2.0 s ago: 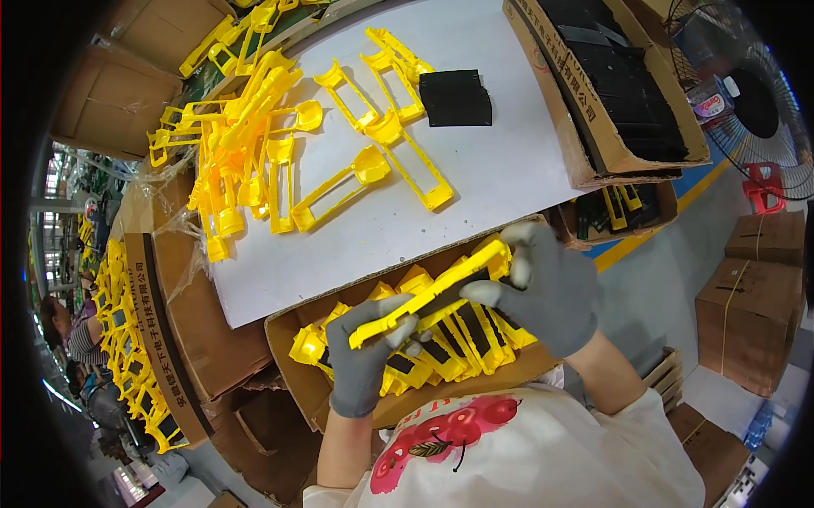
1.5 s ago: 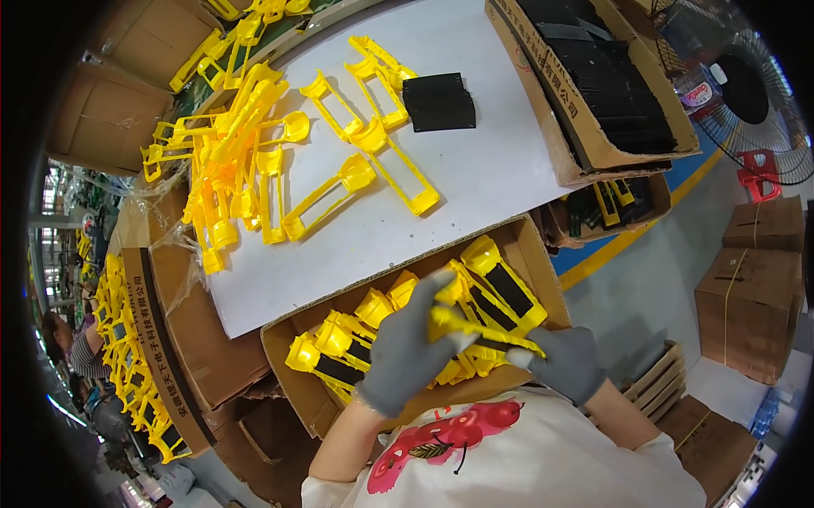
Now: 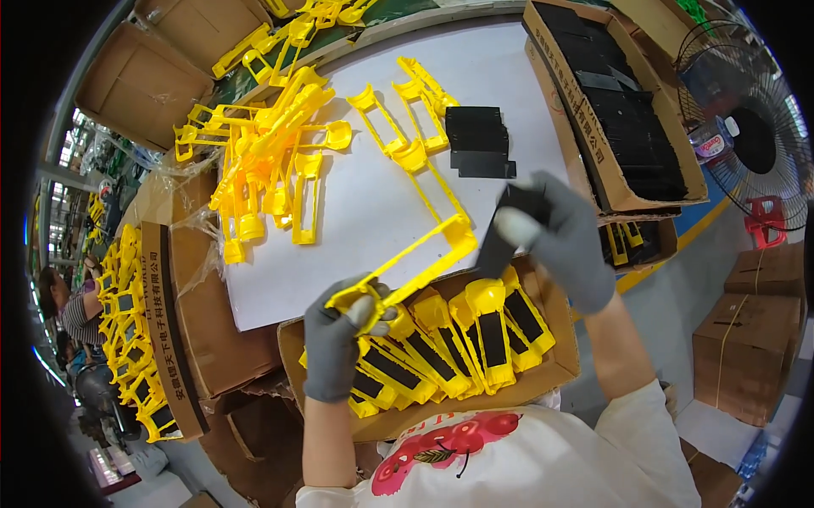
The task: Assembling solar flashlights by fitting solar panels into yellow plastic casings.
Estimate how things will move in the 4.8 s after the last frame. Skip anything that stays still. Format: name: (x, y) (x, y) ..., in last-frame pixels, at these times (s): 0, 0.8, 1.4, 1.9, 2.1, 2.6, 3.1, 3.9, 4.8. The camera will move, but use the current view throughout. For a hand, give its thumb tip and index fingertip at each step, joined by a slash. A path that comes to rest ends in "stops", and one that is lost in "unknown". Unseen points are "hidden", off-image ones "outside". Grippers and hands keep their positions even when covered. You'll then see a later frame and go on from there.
yellow plastic casing: (404, 269) (439, 290) (487, 351) (507, 339) (507, 339) (507, 339) (507, 339) (507, 339) hidden
black solar panel: (509, 231) (454, 302) (493, 358) (512, 348) (512, 348) (512, 348) (512, 348) (512, 348) hidden
yellow plastic casing: (430, 185) (430, 185) (430, 185) (430, 185) (431, 194) (411, 224) (433, 265) (434, 303) (497, 316)
black solar panel: (482, 169) (482, 169) (482, 169) (482, 169) (481, 169) (495, 189) (456, 278) (454, 305) hidden
left hand: (364, 302)/(370, 277) (420, 320)/(422, 302) (469, 354)/(469, 340) (438, 228)/(433, 205) (410, 172)/(410, 136) (392, 207)/(388, 168) (391, 292)/(396, 275) (412, 326)/(410, 303) (399, 335)/(382, 307)
right hand: (496, 223)/(496, 196) (469, 298)/(477, 279) (520, 356)/(535, 345) (542, 320)/(556, 308) (493, 187)/(492, 173) (488, 179)/(489, 159) (484, 282)/(483, 265) (472, 300)/(502, 255) (504, 338)/(515, 318)

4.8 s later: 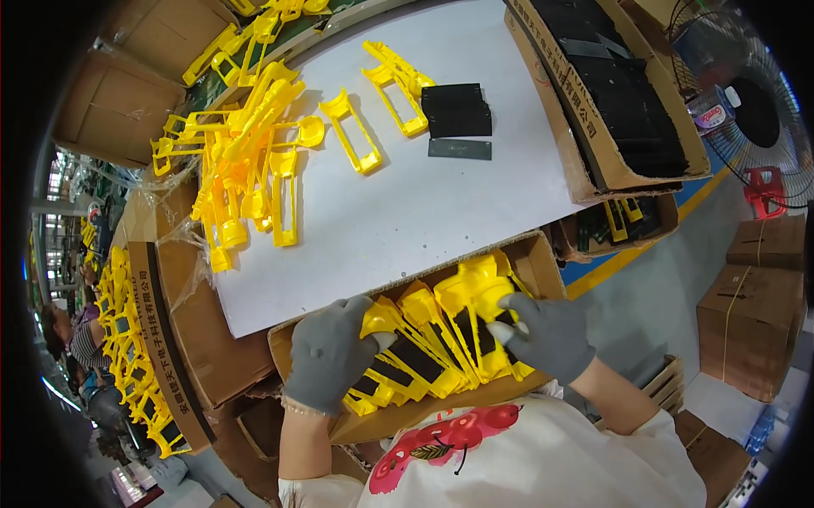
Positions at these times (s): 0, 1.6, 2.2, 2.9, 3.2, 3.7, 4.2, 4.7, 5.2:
yellow plastic casing: (351, 132) (404, 265) (409, 267) (424, 318) (421, 349) (437, 344) (428, 338) stops
black solar panel: (459, 149) (423, 277) (436, 283) (433, 326) (430, 355) (444, 355) (434, 343) stops
yellow plastic casing: (399, 66) (399, 66) (399, 66) (399, 66) (399, 66) (399, 66) (401, 67) (364, 151) (362, 188)
yellow plastic casing: (396, 100) (396, 100) (396, 100) (396, 100) (396, 100) (396, 100) (395, 102) (350, 197) (348, 236)
left hand: (387, 333)/(367, 305) (373, 301)/(376, 281) (378, 302)/(383, 281) (398, 333)/(395, 316) (387, 354)/(388, 341) (425, 331)/(393, 311) (376, 93)/(397, 58) (340, 189)/(369, 161) (358, 192)/(332, 203)
right hand: (498, 327)/(508, 307) (448, 272)/(452, 259) (459, 277)/(468, 264) (463, 311)/(473, 262) (467, 355)/(478, 322) (495, 346)/(465, 323) (494, 255)/(493, 223) (479, 148)/(474, 127) (494, 169)/(497, 139)

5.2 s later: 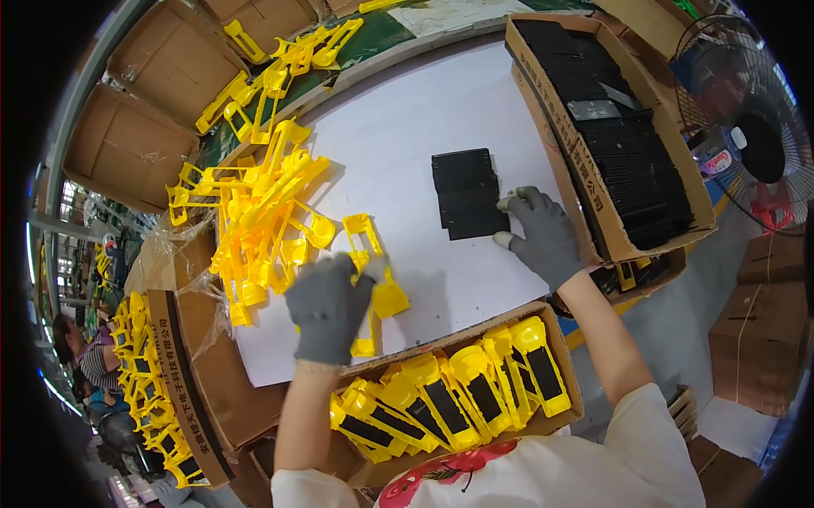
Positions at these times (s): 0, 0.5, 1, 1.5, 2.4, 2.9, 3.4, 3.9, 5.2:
yellow plastic casing: (375, 264) (373, 273) (433, 337) (442, 355) (523, 379) (517, 373) stops
black solar panel: (480, 230) (486, 234) (452, 347) (458, 359) (528, 391) (522, 381) stops
yellow plastic casing: (364, 317) (370, 326) (370, 326) (370, 326) (370, 326) (370, 326) (355, 310) (428, 348) (493, 406)
black solar panel: hidden hidden hidden hidden hidden (473, 224) (471, 213) (453, 368) (499, 412)
left hand: (371, 267)/(346, 277) (350, 299)/(342, 294) (399, 368)/(408, 344) (423, 385)/(428, 363) (508, 378)/(499, 343) (392, 295)/(400, 258) (340, 283)/(344, 251) (393, 372)/(398, 351) (477, 403)/(466, 350)
right hand: (503, 236)/(505, 206) (502, 237)/(515, 223) (473, 349)/(478, 334) (473, 362)/(486, 342) (541, 409)/(552, 401) (516, 262)/(519, 245) (493, 221)/(497, 203) (481, 363)/(484, 345) (519, 442)/(539, 414)

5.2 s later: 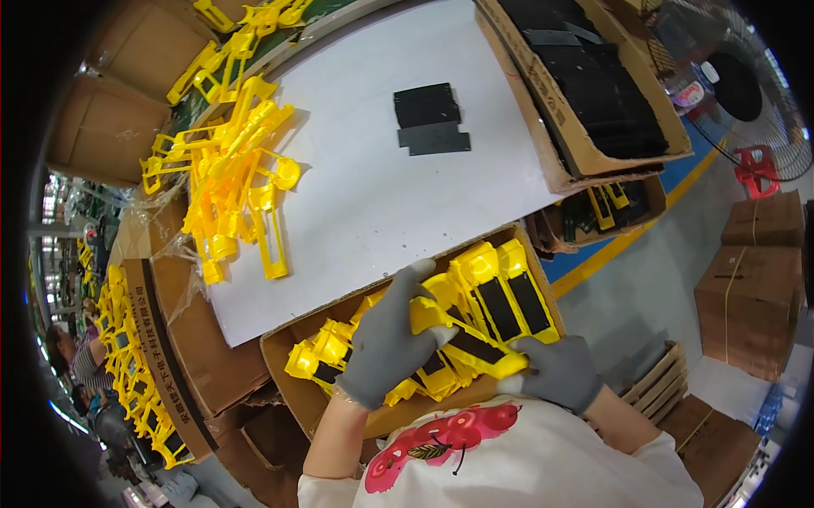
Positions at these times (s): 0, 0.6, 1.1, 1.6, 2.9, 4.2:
yellow plastic casing: (468, 338) (448, 343) stops
black solar panel: (476, 345) (455, 350) stops
yellow plastic casing: hidden hidden (364, 167) (390, 155) (435, 254) (486, 323)
black solar panel: (434, 145) (434, 145) (426, 153) (439, 147) (509, 150) (586, 253)
left hand: (450, 333)/(433, 273) (299, 182)/(273, 165) (343, 243)/(342, 222) (334, 143)/(349, 116) (383, 292)/(383, 259) (445, 362)/(450, 349)
right hand: (500, 380)/(520, 350) (462, 154)/(464, 134) (435, 160)/(435, 139) (449, 159)/(443, 138) (541, 163)/(526, 168) (636, 223)/(601, 216)

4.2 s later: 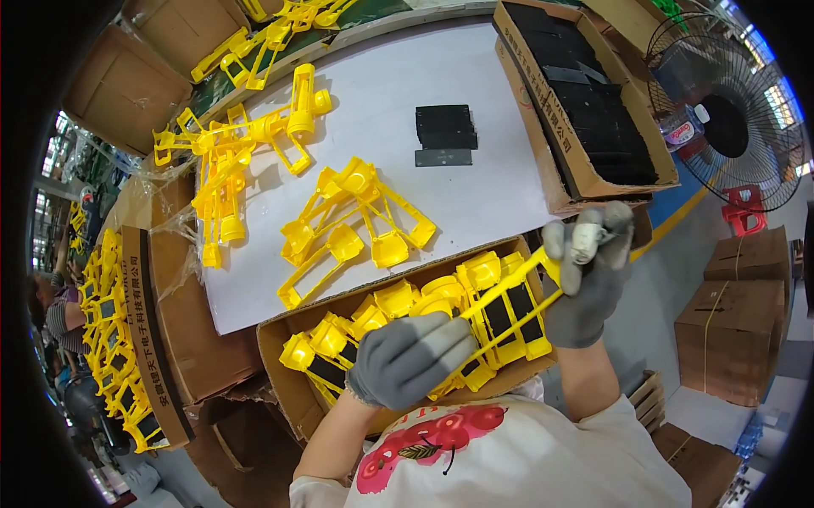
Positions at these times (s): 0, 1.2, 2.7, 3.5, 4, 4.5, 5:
yellow plastic casing: (499, 311) (430, 305) hidden hidden hidden hidden hidden
black solar panel: (593, 241) (454, 306) hidden hidden hidden hidden hidden
yellow plastic casing: (390, 203) (390, 203) (382, 210) (412, 270) (419, 279) (412, 331) (288, 394)
black solar panel: (443, 157) (443, 157) (427, 157) (433, 275) (437, 285) (418, 336) (294, 397)
left hand: (452, 353)/(461, 338) (419, 329)/(421, 310) (361, 198)/(334, 181) (378, 304)/(382, 283) (402, 311)/(404, 295) (395, 348)/(393, 332) (272, 393)/(269, 378)
right hand: (629, 227)/(601, 221) (469, 304)/(490, 279) (437, 164)/(437, 148) (462, 274)/(454, 257) (453, 284)/(465, 262) (457, 318)/(460, 301) (455, 303)/(456, 258)

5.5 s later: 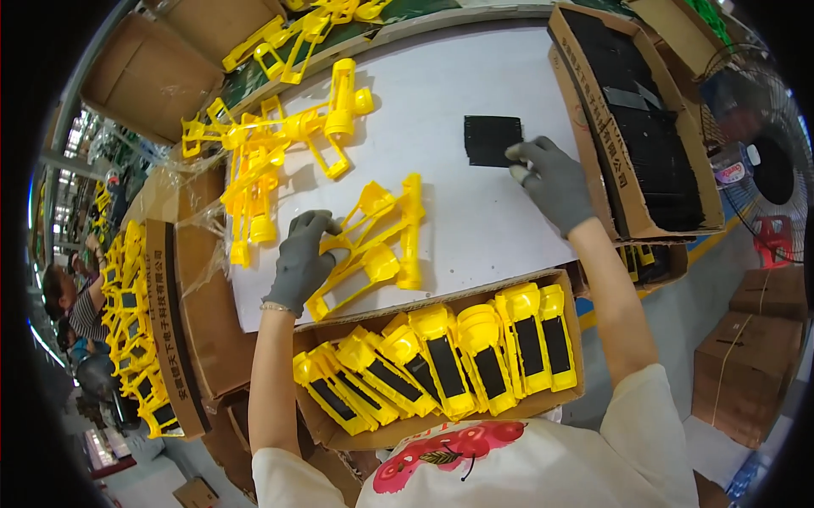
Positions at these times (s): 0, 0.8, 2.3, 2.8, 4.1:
yellow plastic casing: (360, 236) (402, 285) (466, 321) (454, 324) (458, 367)
black solar panel: (493, 159) (518, 261) (485, 353) (491, 351) (467, 373)
left hand: (337, 250)/(332, 230) (369, 317)/(371, 291) (442, 357)/(441, 319) (439, 356)/(428, 327) (439, 383)/(441, 361)
right hand: (515, 171)/(514, 157) (520, 245)/(517, 220) (508, 341)/(501, 336) (514, 343)/(510, 339) (496, 362)/(503, 341)

